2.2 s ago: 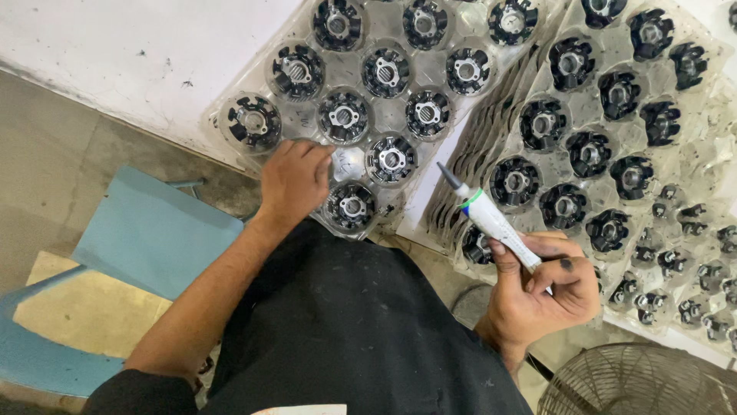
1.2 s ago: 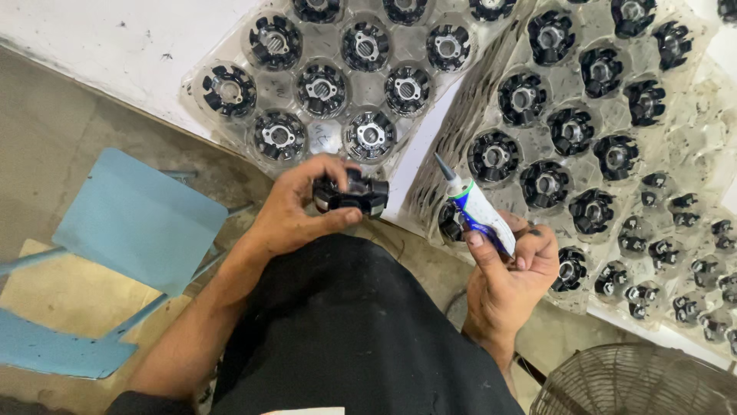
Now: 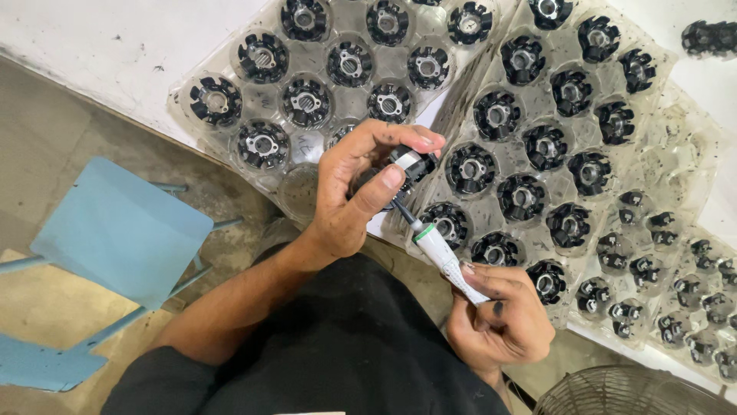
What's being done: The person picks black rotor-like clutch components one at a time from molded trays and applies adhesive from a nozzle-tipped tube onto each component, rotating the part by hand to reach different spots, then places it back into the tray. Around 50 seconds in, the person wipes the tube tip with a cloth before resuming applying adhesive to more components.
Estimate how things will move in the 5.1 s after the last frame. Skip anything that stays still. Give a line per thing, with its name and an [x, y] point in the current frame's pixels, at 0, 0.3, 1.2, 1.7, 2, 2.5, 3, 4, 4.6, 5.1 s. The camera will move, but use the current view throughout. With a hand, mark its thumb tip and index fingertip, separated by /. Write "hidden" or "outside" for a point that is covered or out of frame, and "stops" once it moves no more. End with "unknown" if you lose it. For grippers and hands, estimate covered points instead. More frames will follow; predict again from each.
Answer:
white and blue adhesive tube: [443, 257] [444, 253] [452, 241] [454, 246] [498, 247] [480, 239] [490, 242] [462, 231] [457, 255] [449, 256]
black rotor component: [397, 171] [394, 166] [385, 167] [396, 170] [303, 137] [311, 192] [303, 189] stops
black rotor component: [343, 136] [343, 136] [343, 136] [343, 136] [343, 136] [343, 136] [352, 146] [328, 104] [400, 162] [404, 169]
left hand: [396, 171]/[417, 153] [384, 152]/[407, 139] [351, 139]/[390, 137] [357, 141]/[401, 142] [260, 115]/[293, 108] [310, 191]/[318, 180] [369, 170]/[350, 150] [286, 112]/[315, 47] [390, 157]/[413, 131] [401, 163]/[423, 142]
right hand: [465, 271]/[486, 322] [463, 266]/[484, 319] [469, 251]/[485, 299] [473, 255]/[499, 309] [503, 256]/[535, 302] [488, 251]/[523, 294] [492, 250]/[519, 291] [469, 249]/[507, 277] [472, 264]/[501, 311] [471, 271]/[491, 319]

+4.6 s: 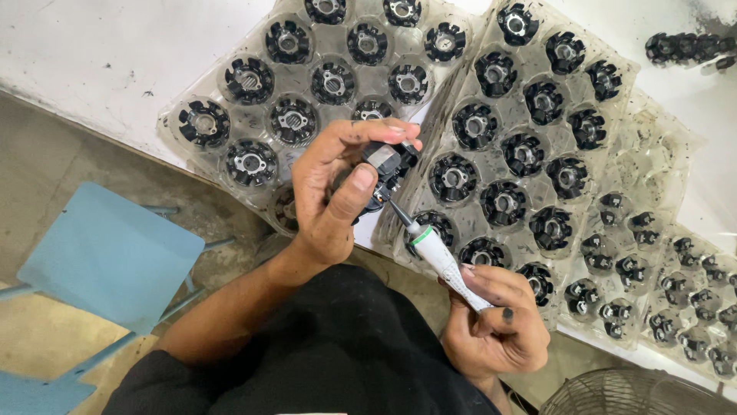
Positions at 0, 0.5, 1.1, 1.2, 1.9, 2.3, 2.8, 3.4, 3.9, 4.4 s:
white and blue adhesive tube: [442, 262] [434, 262] [432, 266] [433, 269] [439, 267] [436, 264] [463, 256] [446, 229] [386, 196] [366, 183]
black rotor component: [378, 173] [382, 180] [379, 184] [380, 187] [367, 197] [367, 196] [325, 147] [338, 163] stops
left hand: [369, 169]/[390, 145] [381, 174]/[401, 155] [376, 174]/[394, 155] [368, 170]/[390, 154] [327, 166]/[373, 163] [330, 161]/[374, 163] [297, 120]/[320, 122] [318, 99]/[317, 84] [310, 73]/[293, 61] [265, 89]/[256, 58]
right hand: [458, 270]/[487, 314] [456, 277]/[478, 323] [452, 279]/[476, 329] [452, 281]/[476, 331] [458, 280]/[478, 330] [451, 276]/[477, 320] [468, 266]/[499, 311] [449, 248]/[472, 281] [381, 218]/[408, 241] [366, 204]/[390, 225]

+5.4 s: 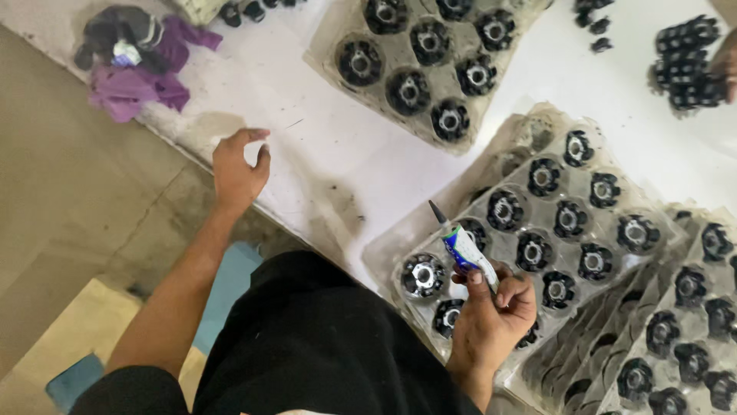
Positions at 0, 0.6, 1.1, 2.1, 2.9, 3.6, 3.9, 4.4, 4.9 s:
white and blue adhesive tube: [469, 254] [386, 204] [404, 216] [270, 167] [224, 134] [232, 152] [234, 163] [239, 177] [263, 197]
spare white and blue adhesive tube: [126, 54] [125, 55] [54, 10] hidden hidden hidden hidden hidden hidden
dark grey cloth glove: [115, 35] [115, 35] [115, 35] [138, 54] [187, 120] [207, 125] [194, 129] [204, 144] [217, 167]
left hand: [266, 152]/[266, 139] [140, 66]/[118, 56] [63, 28]/[44, 12] [119, 53]/[102, 49] [172, 110]/[165, 94] [200, 129]/[195, 115] [180, 126]/[173, 117] [194, 141]/[193, 134] [206, 166]/[212, 159]
right hand: [474, 275]/[499, 297] [398, 219]/[418, 234] [417, 231]/[434, 248] [278, 181]/[297, 196] [234, 142]/[254, 152] [238, 161]/[260, 163] [253, 190]/[265, 168] [275, 193]/[268, 200] [263, 216]/[271, 201]

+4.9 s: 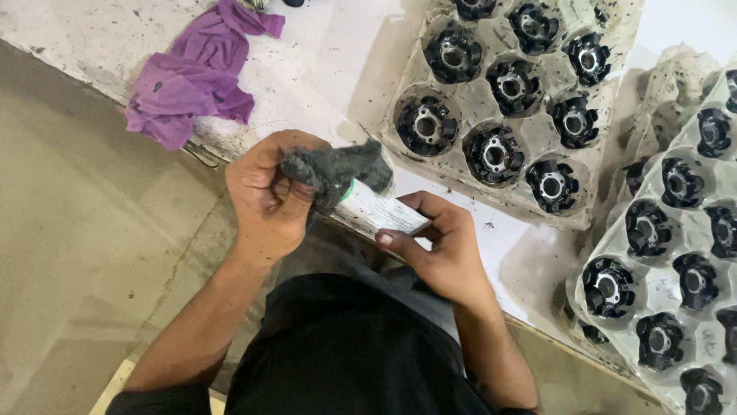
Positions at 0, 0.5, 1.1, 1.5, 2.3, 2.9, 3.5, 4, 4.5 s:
white and blue adhesive tube: [375, 211] [374, 219] [379, 208] [411, 217] [378, 221] [371, 225] [371, 228] [375, 234] [377, 233]
dark grey cloth glove: [334, 171] [343, 183] [336, 189] [376, 229] [364, 174] [361, 180] [363, 183] [366, 194] [359, 189]
left hand: [317, 173]/[318, 163] [335, 173]/[337, 173] [321, 183]/[311, 180] [370, 244]/[366, 235] [346, 177]/[359, 157] [348, 180]/[354, 166] [353, 183]/[360, 167] [357, 192]/[367, 180] [353, 183]/[359, 176]
right hand: [381, 237]/[385, 215] [383, 229]/[383, 234] [432, 220]/[423, 209] [426, 217]/[442, 204] [387, 257]/[378, 247] [373, 260]/[377, 252] [371, 260]/[366, 259] [372, 253]/[369, 265] [390, 246]/[374, 258]

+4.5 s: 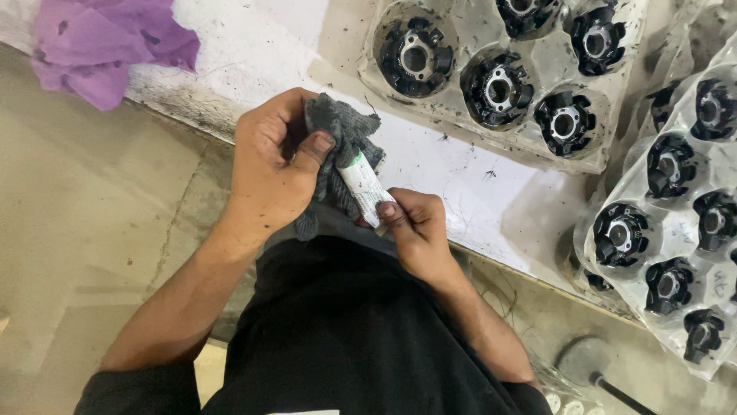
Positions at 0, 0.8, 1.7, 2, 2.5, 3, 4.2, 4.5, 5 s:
white and blue adhesive tube: [365, 188] [364, 197] [361, 198] [374, 197] [368, 198] [367, 203] [422, 184] [426, 186] [430, 197]
dark grey cloth glove: [339, 138] [342, 157] [333, 149] [335, 153] [337, 155] [340, 162] [369, 198] [370, 204] [373, 220]
left hand: [330, 132]/[336, 124] [336, 148]/[343, 137] [325, 142]/[333, 134] [334, 146]/[335, 137] [335, 150]/[335, 135] [336, 159]/[335, 141] [364, 211]/[352, 189] [359, 189]/[351, 172] [363, 182]/[359, 181]
right hand: [380, 201]/[364, 215] [367, 215]/[357, 228] [378, 210]/[370, 228] [393, 201]/[374, 226] [369, 223]/[364, 225] [366, 236]/[365, 233] [451, 179]/[448, 170] [464, 188]/[470, 177] [450, 200]/[469, 201]

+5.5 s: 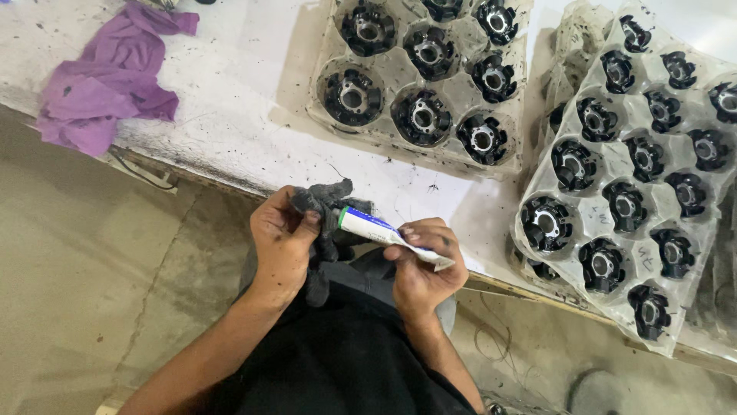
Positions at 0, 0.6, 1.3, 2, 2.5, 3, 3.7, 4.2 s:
white and blue adhesive tube: [380, 232] [395, 222] [424, 205] [470, 212] [483, 238] [463, 265] [457, 265] [456, 264]
black rotor component: [352, 97] [352, 97] [352, 97] [354, 96] [363, 110] [390, 136] [391, 144] [388, 148]
dark grey cloth glove: [324, 225] [320, 180] [144, 31] outside stops
left hand: [320, 210]/[319, 208] [304, 187]/[301, 174] [77, 69]/[39, 24] [364, 122]/[342, 106] [342, 141]/[346, 81] [369, 158]/[403, 137] [386, 151]/[412, 141] [378, 147]/[406, 138]
right hand: [392, 238]/[411, 242] [402, 234]/[427, 233] [441, 212]/[443, 197] [487, 229]/[490, 214] [494, 252]/[514, 263] [486, 272]/[502, 291] [461, 266]/[488, 288] [457, 266]/[482, 292]

